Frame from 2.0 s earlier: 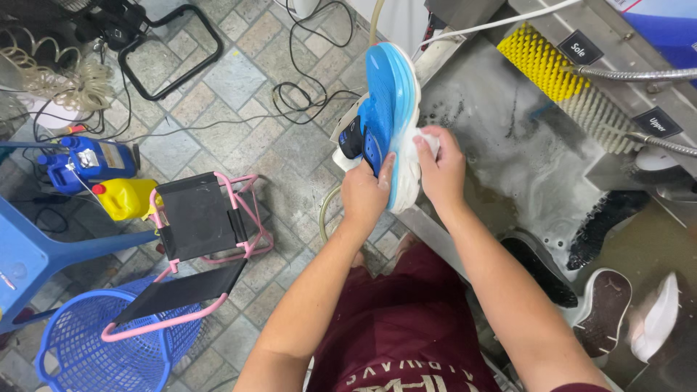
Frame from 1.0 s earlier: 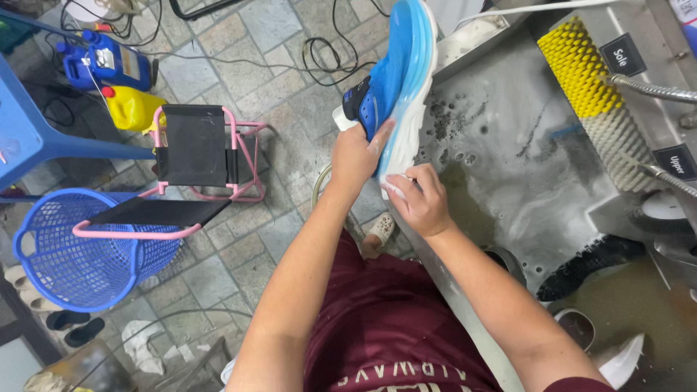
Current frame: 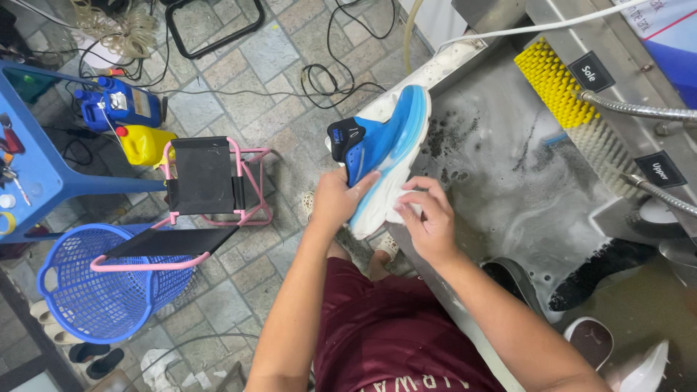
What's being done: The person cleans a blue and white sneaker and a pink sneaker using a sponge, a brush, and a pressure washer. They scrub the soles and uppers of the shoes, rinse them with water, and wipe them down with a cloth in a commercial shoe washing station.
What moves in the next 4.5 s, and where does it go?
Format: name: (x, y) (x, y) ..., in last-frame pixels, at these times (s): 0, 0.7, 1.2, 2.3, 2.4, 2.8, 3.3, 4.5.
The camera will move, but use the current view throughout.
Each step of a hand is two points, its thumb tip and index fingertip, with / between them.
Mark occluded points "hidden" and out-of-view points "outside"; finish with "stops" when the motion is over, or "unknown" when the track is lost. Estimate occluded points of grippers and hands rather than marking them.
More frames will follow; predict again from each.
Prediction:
blue and white sneaker: (384, 156) (362, 139) (360, 127) (361, 121) (360, 120) (362, 118) (363, 122) (369, 119)
white sponge: (401, 207) (453, 207) (412, 124) (417, 69) (416, 75) (373, 145) (413, 65) (366, 149)
left hand: (376, 177)/(366, 175) (357, 189)/(350, 133) (359, 175)/(352, 123) (358, 170)/(351, 120) (358, 170)/(349, 119) (360, 168)/(352, 118) (360, 173)/(355, 120) (359, 166)/(359, 120)
right hand: (397, 204)/(405, 195) (455, 204)/(457, 201) (395, 142)/(400, 123) (422, 80)/(422, 72) (420, 89)/(424, 78) (375, 163)/(369, 150) (419, 67)/(419, 62) (368, 165)/(364, 151)

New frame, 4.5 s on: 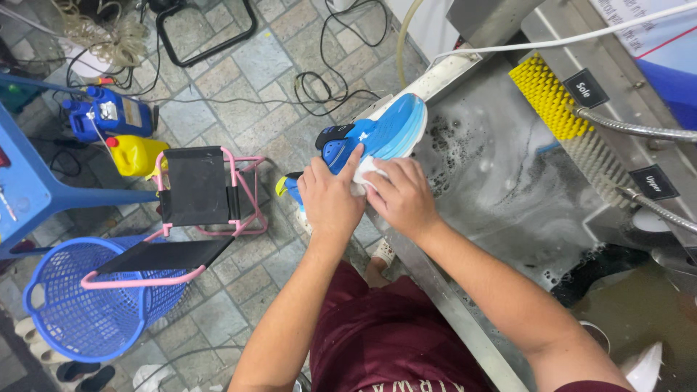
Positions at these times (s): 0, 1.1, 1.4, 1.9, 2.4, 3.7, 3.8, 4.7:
blue and white sneaker: (370, 142) (371, 112) (375, 112) (377, 111) (376, 110) (350, 121) (359, 130) (414, 117)
white sponge: (368, 172) (379, 184) (386, 168) (394, 157) (393, 136) (364, 155) (363, 170) (409, 184)
left hand: (360, 188)/(360, 143) (368, 141)/(364, 117) (375, 140)/(373, 118) (375, 140)/(373, 120) (372, 139)/(371, 117) (340, 137)/(339, 115) (343, 142)/(347, 122) (407, 145)/(416, 123)
right hand: (370, 188)/(366, 175) (379, 198)/(370, 186) (379, 187)/(375, 175) (388, 173)/(386, 163) (387, 151)/(386, 138) (357, 165)/(367, 146) (352, 188)/(363, 171) (398, 201)/(399, 180)

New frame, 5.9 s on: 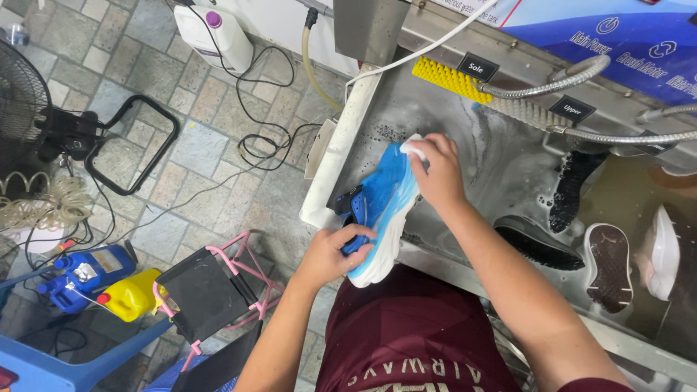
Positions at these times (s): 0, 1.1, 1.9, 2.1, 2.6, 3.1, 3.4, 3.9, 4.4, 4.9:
blue and white sneaker: (383, 209) (400, 186) (363, 217) (374, 198) (435, 206) (470, 200) (483, 181) (475, 192) (452, 184) (450, 182)
white sponge: (413, 147) (429, 207) (634, 161) outside hidden hidden hidden hidden hidden hidden
left hand: (370, 249)/(371, 237) (366, 165)/(385, 162) (364, 294)/(343, 271) (380, 292)/(374, 267) (400, 281)/(397, 269) (442, 274)/(438, 266) (475, 242)/(464, 234) (447, 220)/(449, 204) (422, 204)/(415, 193) (417, 138)/(421, 147)
right hand: (411, 157)/(409, 144) (423, 222)/(428, 212) (629, 172)/(659, 155) outside outside outside (558, 246)/(556, 242) (473, 200)/(492, 190) (440, 204)/(463, 192) (473, 195)/(447, 192)

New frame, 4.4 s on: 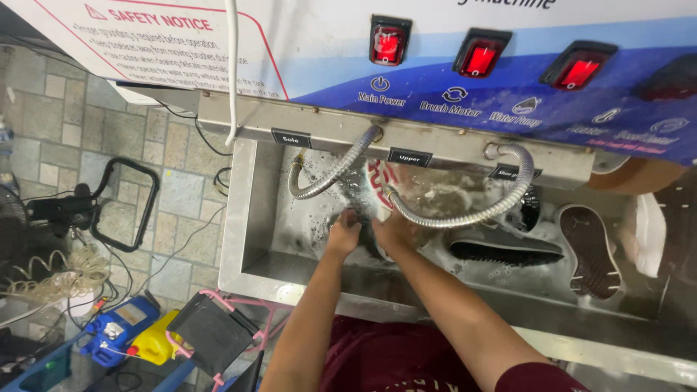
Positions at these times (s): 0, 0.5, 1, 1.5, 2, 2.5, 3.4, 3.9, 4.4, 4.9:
blue and white sneaker: (383, 196) (368, 203) (356, 175) (377, 209) (363, 198) (360, 184) (358, 195) (354, 193) (383, 187) (378, 187)
left hand: (359, 224)/(353, 213) (325, 170)/(340, 171) (342, 130)/(365, 134) (337, 182)/(341, 149) (351, 182)/(338, 156) (359, 173)/(350, 160) (346, 206)/(333, 161) (352, 219)/(330, 169) (347, 148)/(351, 145) (345, 164)/(348, 136)
right hand: (373, 223)/(396, 202) (383, 217)/(368, 214) (387, 163)/(360, 165) (403, 223)/(366, 204) (370, 223)/(372, 202) (365, 198)/(369, 179) (374, 211)/(371, 199) (386, 209)/(366, 214) (406, 211)/(393, 205) (399, 232)/(404, 208)

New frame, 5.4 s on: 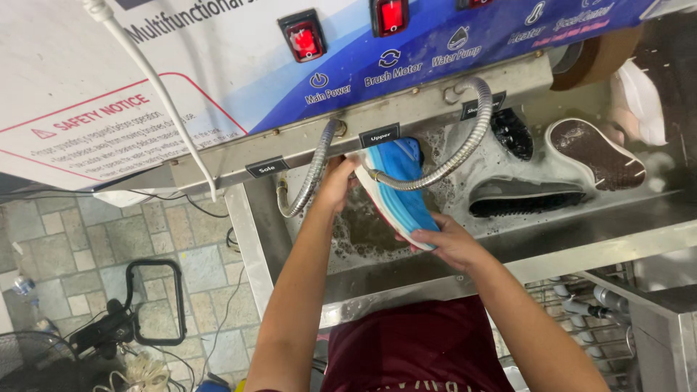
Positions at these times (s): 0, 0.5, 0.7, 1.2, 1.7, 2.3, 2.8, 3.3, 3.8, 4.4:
blue and white sneaker: (396, 191) (403, 206) (405, 204) (404, 196) (412, 211) (424, 219) (434, 221) (433, 208) (440, 204) (438, 198)
left hand: (357, 159)/(353, 142) (374, 202)/(359, 150) (373, 209)/(365, 161) (323, 159)/(348, 150) (323, 185)/(351, 176) (370, 262)/(352, 228) (377, 270)/(356, 241) (396, 295)/(359, 261) (414, 286)/(379, 255) (409, 263)/(381, 246)
right hand: (415, 235)/(406, 220) (427, 269)/(420, 236) (430, 266)/(428, 229) (451, 212)/(455, 173) (474, 227)/(485, 191) (502, 234)/(528, 179) (526, 241)/(539, 188) (488, 241)/(456, 204) (465, 248)/(457, 194) (438, 247)/(445, 205)

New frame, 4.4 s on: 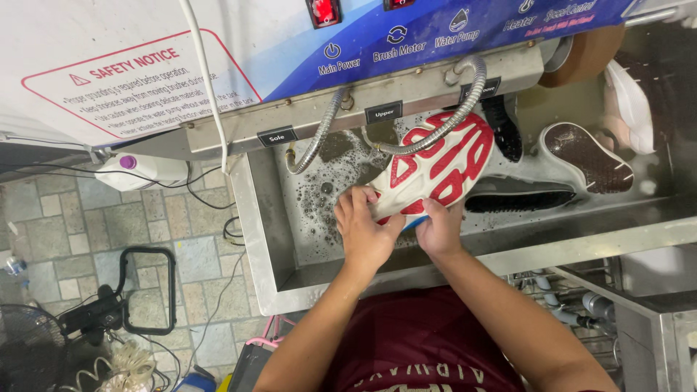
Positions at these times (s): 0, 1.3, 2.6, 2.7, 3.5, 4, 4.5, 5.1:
blue and white sneaker: (431, 169) (379, 192) (620, 272) (652, 336) outside outside outside hidden
pink sneaker with brown sole: (586, 159) (586, 159) (586, 159) (586, 159) (586, 159) (586, 159) (536, 118) (537, 136)
left hand: (399, 217)/(373, 199) (363, 221)/(353, 213) (562, 344)/(615, 317) (571, 383)/(646, 383) (411, 244)/(417, 230) (362, 221)/(363, 213) (333, 226)/(330, 215) (372, 265)/(363, 255)
right hand: (428, 203)/(437, 163) (387, 196)/(391, 167) (561, 324)/(571, 299) (571, 349)/(568, 321) (649, 335)/(628, 319) (585, 271)/(589, 265) (520, 153)/(533, 133) (530, 143)/(567, 119)

